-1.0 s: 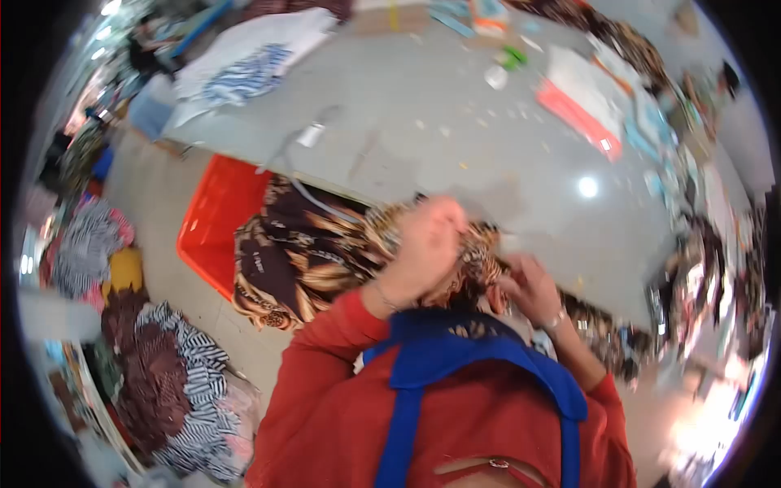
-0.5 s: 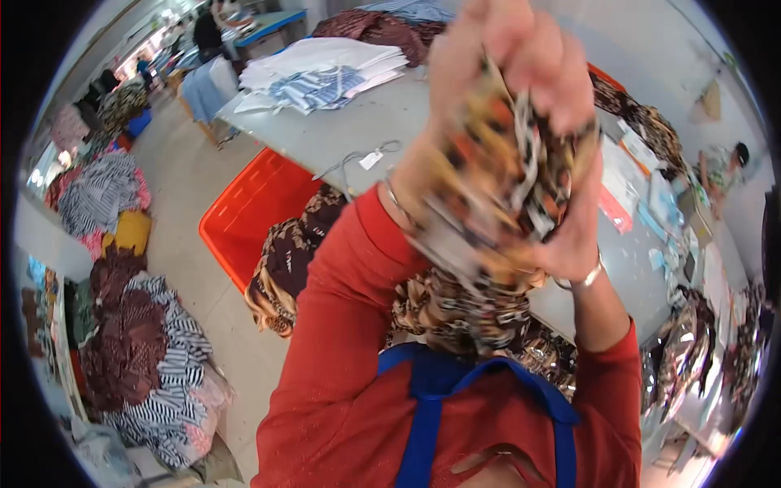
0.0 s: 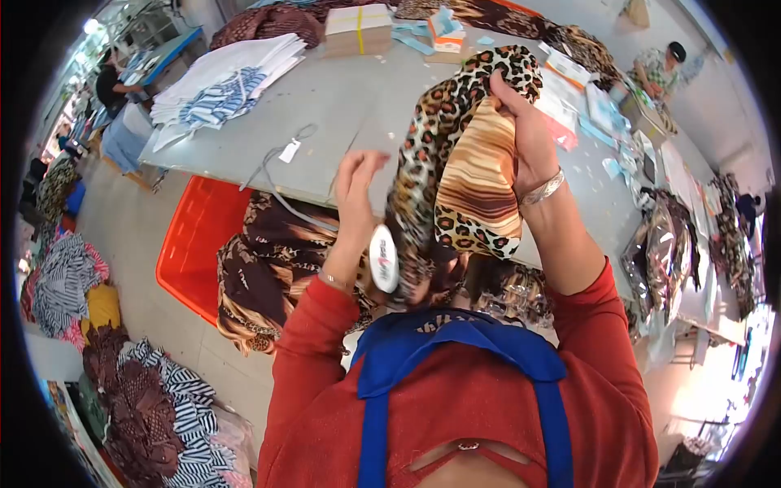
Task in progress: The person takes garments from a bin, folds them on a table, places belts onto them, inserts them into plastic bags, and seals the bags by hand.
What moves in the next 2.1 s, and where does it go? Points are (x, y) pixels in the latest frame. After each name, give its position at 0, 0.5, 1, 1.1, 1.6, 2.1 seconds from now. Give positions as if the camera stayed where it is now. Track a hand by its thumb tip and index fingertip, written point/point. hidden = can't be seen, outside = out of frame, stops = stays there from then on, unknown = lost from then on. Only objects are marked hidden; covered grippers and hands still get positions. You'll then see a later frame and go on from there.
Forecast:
leopard-print garment: (464, 165) (481, 214) (509, 237) (487, 256) (463, 290) (455, 251)
left hand: (372, 160)/(381, 155) (441, 271)/(412, 215) (441, 252)/(451, 244) (396, 263)/(418, 253) (398, 313)/(403, 308) (393, 255)/(394, 234)
right hand: (497, 77)/(489, 103) (539, 119)/(507, 120) (583, 190)/(563, 186) (582, 239)/(571, 234) (521, 316)/(511, 314) (538, 250)/(529, 249)

